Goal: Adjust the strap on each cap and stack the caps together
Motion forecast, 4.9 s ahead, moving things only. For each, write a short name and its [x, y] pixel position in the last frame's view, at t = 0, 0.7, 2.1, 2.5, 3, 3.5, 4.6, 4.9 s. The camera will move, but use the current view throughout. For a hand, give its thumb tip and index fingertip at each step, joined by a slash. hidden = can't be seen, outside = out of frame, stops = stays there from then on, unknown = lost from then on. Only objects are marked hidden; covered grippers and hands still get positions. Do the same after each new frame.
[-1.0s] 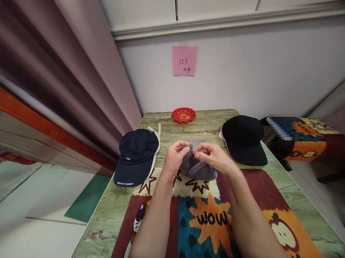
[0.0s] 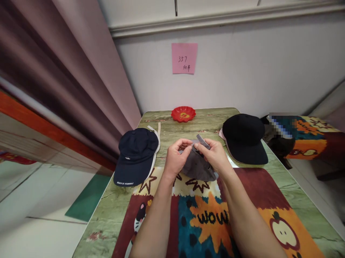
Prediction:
right hand: [194, 144]/[198, 149] [201, 137]/[200, 144] [194, 139]/[196, 148] [193, 141]/[196, 150] [194, 140]/[197, 149] [192, 144]/[197, 152] [195, 143]/[200, 152] [197, 144]/[198, 151]

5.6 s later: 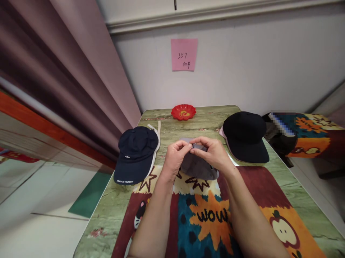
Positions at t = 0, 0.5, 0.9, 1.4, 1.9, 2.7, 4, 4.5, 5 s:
left hand: [194, 145]/[191, 151] [183, 144]/[181, 149] [189, 144]/[185, 150] [191, 146]/[188, 150] [193, 151]/[193, 150] [196, 152]/[192, 148] [198, 152]/[197, 147] stops
right hand: [191, 150]/[190, 145] [193, 153]/[193, 148] [197, 154]/[194, 147] [194, 147]/[192, 145] [194, 144]/[196, 146] [196, 143]/[200, 148] [198, 147]/[202, 151] [196, 148]/[200, 149] [196, 149]/[200, 146]

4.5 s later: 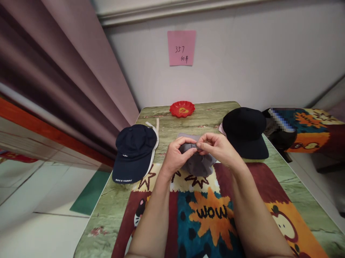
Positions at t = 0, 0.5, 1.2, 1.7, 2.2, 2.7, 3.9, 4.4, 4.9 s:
left hand: [196, 149]/[196, 145] [196, 150]/[196, 145] [195, 149]/[192, 143] [192, 149]/[190, 141] [190, 145]/[188, 145] [190, 143]/[189, 147] [191, 142]/[188, 149] [191, 143]/[189, 149] [191, 144]/[184, 147]
right hand: [195, 146]/[199, 147] [195, 147]/[199, 143] [195, 149]/[193, 141] [194, 150]/[191, 143] [195, 147]/[193, 142] [195, 146]/[190, 142] [195, 146]/[197, 153] [191, 150]/[191, 139] [192, 149]/[190, 145]

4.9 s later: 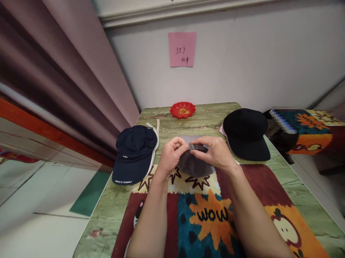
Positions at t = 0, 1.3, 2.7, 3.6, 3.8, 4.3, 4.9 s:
gray cap with 'Always' lettering: [195, 158] [193, 155] [177, 158] [248, 129] [248, 123] [250, 126] [251, 127]
left hand: [192, 145]/[185, 148] [183, 145]/[180, 149] [153, 135]/[157, 133] [172, 137]/[178, 135] stops
right hand: [192, 151]/[190, 146] [203, 142]/[206, 148] [207, 166]/[198, 158] [266, 133]/[275, 131] [268, 129]/[274, 126] [269, 139]/[274, 135] [241, 134]/[277, 128]

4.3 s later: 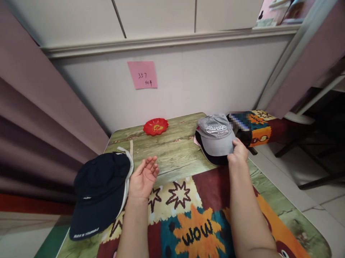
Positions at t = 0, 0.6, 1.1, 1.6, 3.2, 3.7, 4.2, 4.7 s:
navy blue cap: [100, 192] [100, 192] [100, 192] [100, 192] [100, 192] [100, 192] [102, 196] [78, 195]
left hand: [146, 162]/[150, 159] [147, 162]/[150, 159] [151, 161]/[155, 161] [223, 177]/[220, 161] [212, 195]/[212, 184] [65, 185]/[65, 180] [95, 169]/[94, 168] [69, 168]/[66, 169]
right hand: [232, 142]/[235, 138] [209, 142]/[234, 132] [208, 142]/[231, 135] [222, 138]/[229, 137] [208, 151]/[227, 139] [207, 165]/[217, 148] unknown

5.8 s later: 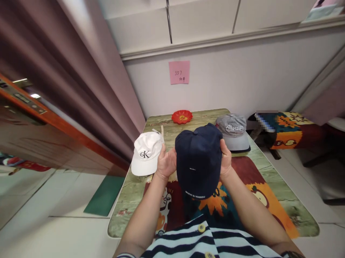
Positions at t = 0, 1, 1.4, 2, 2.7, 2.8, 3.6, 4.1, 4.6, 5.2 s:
navy blue cap: [198, 160] [192, 154] [192, 158] [195, 159] [188, 157] stops
left hand: [166, 144]/[185, 148] [184, 154]/[183, 151] [192, 153]/[190, 148] [193, 150]/[193, 147] [184, 153]/[183, 148] [184, 153]/[183, 148] [187, 157]/[187, 151] [188, 157]/[186, 153] [190, 159]/[188, 155] [189, 157]/[188, 156]
right hand: [220, 140]/[200, 142] [209, 150]/[206, 150] [197, 145]/[198, 150] [193, 146]/[196, 150] [192, 150]/[191, 156] [191, 149]/[191, 156] [189, 153]/[192, 160] [195, 156]/[196, 159] [191, 155]/[193, 159] [192, 150]/[191, 155]

